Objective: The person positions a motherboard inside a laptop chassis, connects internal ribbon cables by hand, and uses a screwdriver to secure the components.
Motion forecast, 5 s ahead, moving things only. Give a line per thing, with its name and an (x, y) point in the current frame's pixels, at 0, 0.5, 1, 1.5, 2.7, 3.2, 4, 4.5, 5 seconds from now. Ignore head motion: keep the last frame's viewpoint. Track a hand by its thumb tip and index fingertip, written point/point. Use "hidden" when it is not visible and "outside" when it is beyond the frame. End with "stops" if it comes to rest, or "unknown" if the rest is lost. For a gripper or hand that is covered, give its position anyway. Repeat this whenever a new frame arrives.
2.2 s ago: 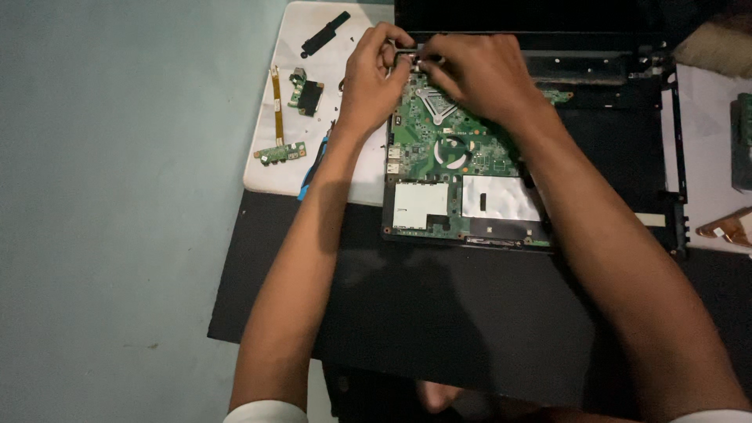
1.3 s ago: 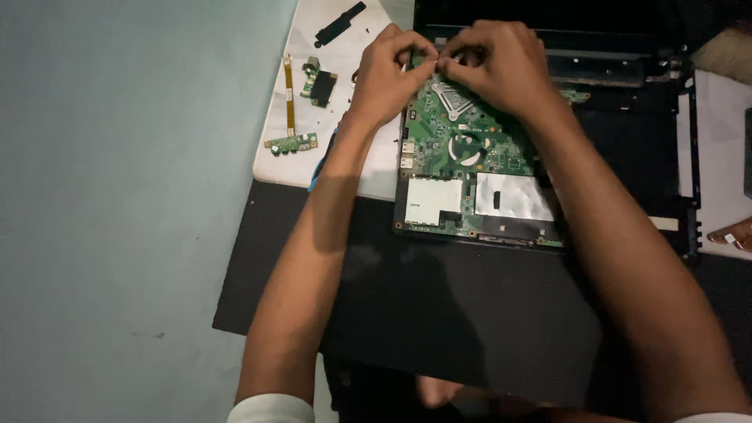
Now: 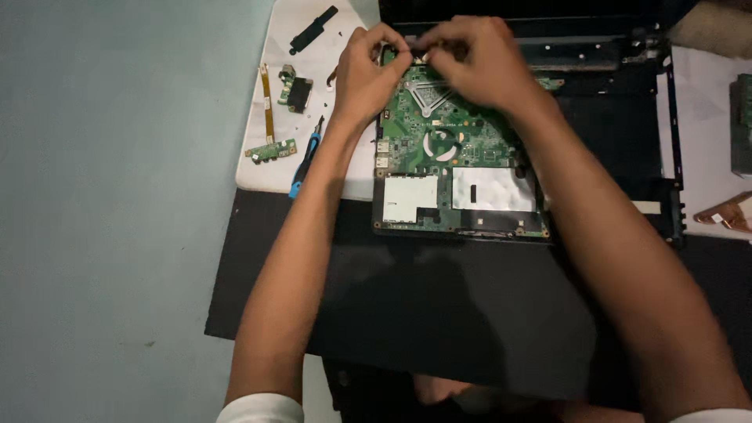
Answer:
left hand: (405, 57)/(405, 53) (404, 64)/(408, 56) (405, 60)/(409, 58) (404, 61)/(408, 56) (397, 60)/(407, 53) (400, 60)/(409, 53) (402, 56)/(400, 56) (398, 60)/(398, 57) (392, 58)/(388, 50)
right hand: (432, 52)/(415, 41) (428, 72)/(409, 57) (427, 87)/(409, 68) (447, 61)/(418, 54) (433, 82)/(407, 65) (444, 62)/(422, 57) (421, 63)/(404, 45) (417, 58)/(415, 47) (415, 55)/(426, 43)

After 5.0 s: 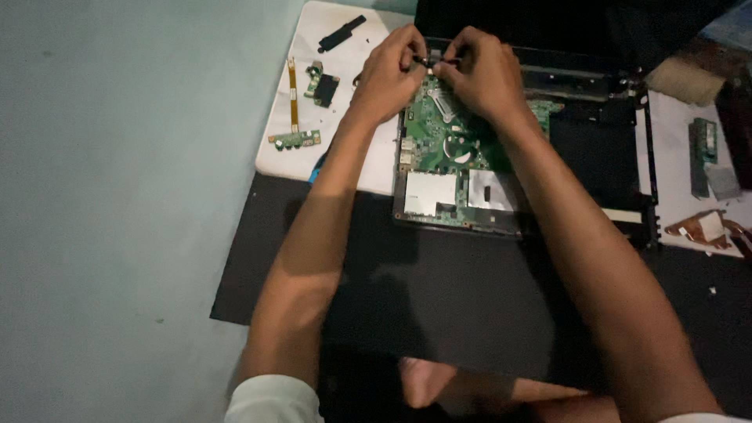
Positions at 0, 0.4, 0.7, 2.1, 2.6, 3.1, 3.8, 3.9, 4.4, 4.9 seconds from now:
left hand: (421, 66)/(419, 59) (424, 71)/(425, 61) (426, 68)/(428, 70) (421, 58)/(432, 65) (424, 59)/(437, 64) (423, 60)/(436, 66) (425, 62)/(430, 68) (428, 59)/(440, 67) (421, 58)/(435, 69) (422, 64)/(434, 69)
right hand: (437, 68)/(448, 59) (437, 68)/(447, 64) (438, 68)/(446, 74) (446, 93)/(432, 78) (443, 95)/(430, 75) (447, 96)/(432, 76) (444, 96)/(433, 74) (445, 97)/(430, 74) (447, 96)/(440, 82) (445, 93)/(437, 79)

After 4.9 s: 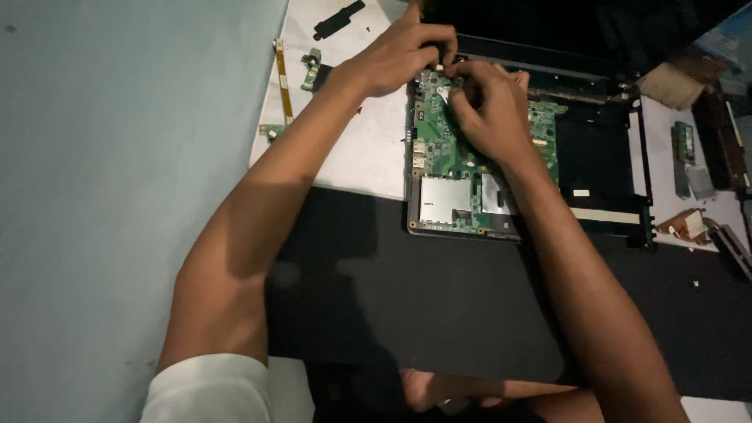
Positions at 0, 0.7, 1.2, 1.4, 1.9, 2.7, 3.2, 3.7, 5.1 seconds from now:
left hand: (433, 58)/(446, 64) (443, 60)/(447, 62) (440, 64)/(447, 64) (444, 61)/(451, 60) (446, 63)/(449, 62) (444, 62)/(449, 64) (429, 69)/(441, 55) stops
right hand: (457, 90)/(446, 75) (456, 92)/(445, 68) (458, 91)/(441, 71) (460, 90)/(442, 72) (459, 91)/(445, 74) (465, 93)/(449, 66) (466, 82)/(459, 65) (466, 90)/(453, 71) (465, 94)/(448, 66)

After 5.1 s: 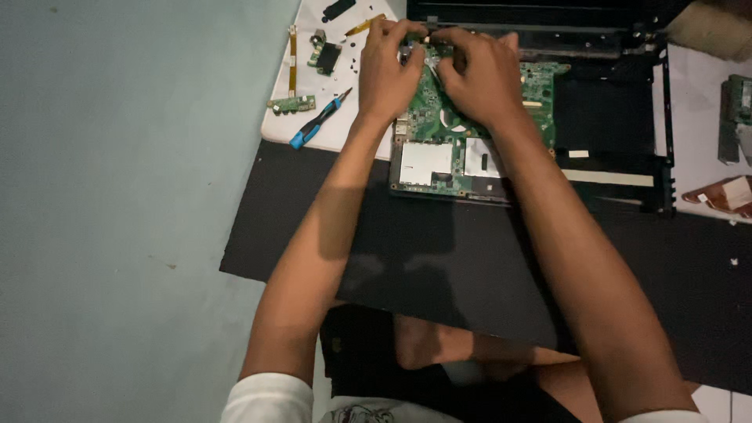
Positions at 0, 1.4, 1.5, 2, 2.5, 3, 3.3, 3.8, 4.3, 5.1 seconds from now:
left hand: (419, 44)/(423, 32) (428, 48)/(440, 20) (424, 53)/(424, 33) (421, 56)/(429, 23) (423, 58)/(428, 41) (426, 52)/(425, 15) (437, 63)/(439, 30) (430, 55)/(424, 10) (430, 61)/(425, 52) (424, 57)/(430, 38)
right hand: (447, 62)/(431, 37) (450, 60)/(438, 18) (451, 57)/(440, 17) (450, 60)/(432, 26) (450, 58)/(434, 26) (449, 59)/(445, 25) (449, 60)/(434, 33) (446, 58)/(434, 39) (448, 58)/(432, 43) (449, 57)/(442, 22)

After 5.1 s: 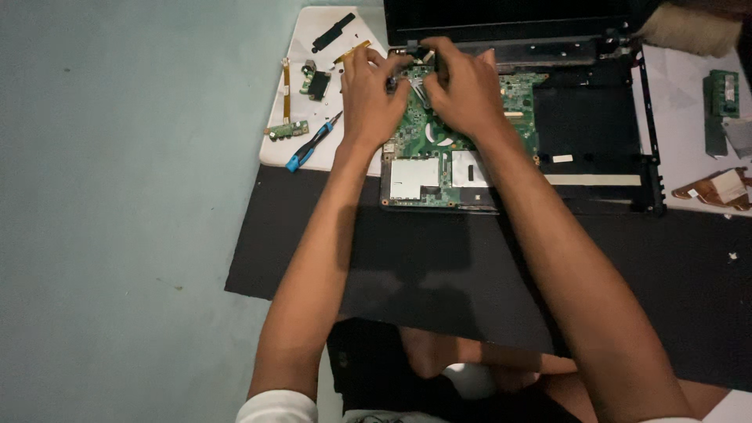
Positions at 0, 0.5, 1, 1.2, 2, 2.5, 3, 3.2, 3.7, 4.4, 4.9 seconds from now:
left hand: (407, 78)/(410, 60) (405, 79)/(397, 50) (381, 66)/(381, 44) (415, 68)/(416, 51) (450, 38)/(443, 41) (449, 39)/(444, 39) (449, 39)/(442, 42) (448, 39)/(441, 40) (390, 12)/(402, 15) (346, 28)/(360, 26) (432, 40)/(423, 52)
right hand: (430, 77)/(420, 45) (431, 77)/(419, 52) (429, 80)/(408, 48) (422, 78)/(412, 48) (434, 53)/(431, 40) (437, 59)/(433, 43) (437, 58)/(433, 44) (438, 58)/(433, 45) (442, 63)/(438, 20) (440, 65)/(435, 26) (441, 64)/(434, 28)

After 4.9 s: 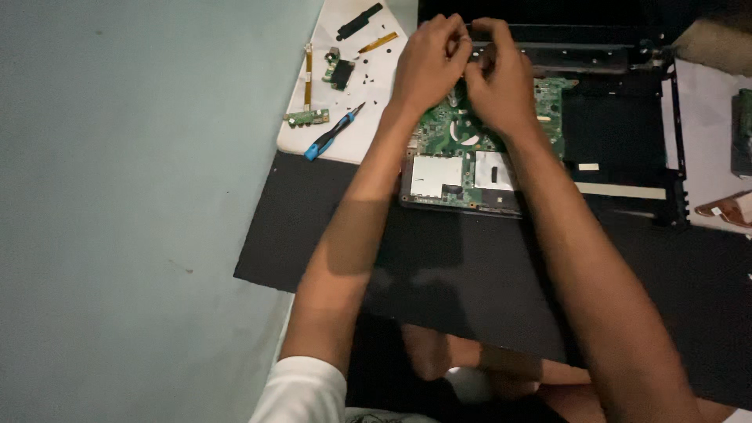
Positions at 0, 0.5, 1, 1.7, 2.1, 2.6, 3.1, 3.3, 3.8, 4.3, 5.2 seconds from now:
left hand: (466, 38)/(456, 49) (477, 25)/(469, 32) (479, 29)/(472, 39) (479, 24)/(476, 32) (399, 1)/(412, 8) (405, 4)/(418, 10) outside/(431, 13) (481, 55)/(479, 45) (496, 82)/(491, 68) (522, 90)/(506, 63) (514, 101)/(505, 73)
right hand: (474, 63)/(471, 25) (475, 56)/(475, 24) (482, 62)/(479, 26) (477, 56)/(479, 20) (475, 60)/(458, 43) (448, 76)/(444, 49) (517, 25)/(498, 13) (544, 13)/(513, 3) (585, 87)/(567, 120) (566, 88)/(567, 114) (559, 101)/(581, 116)

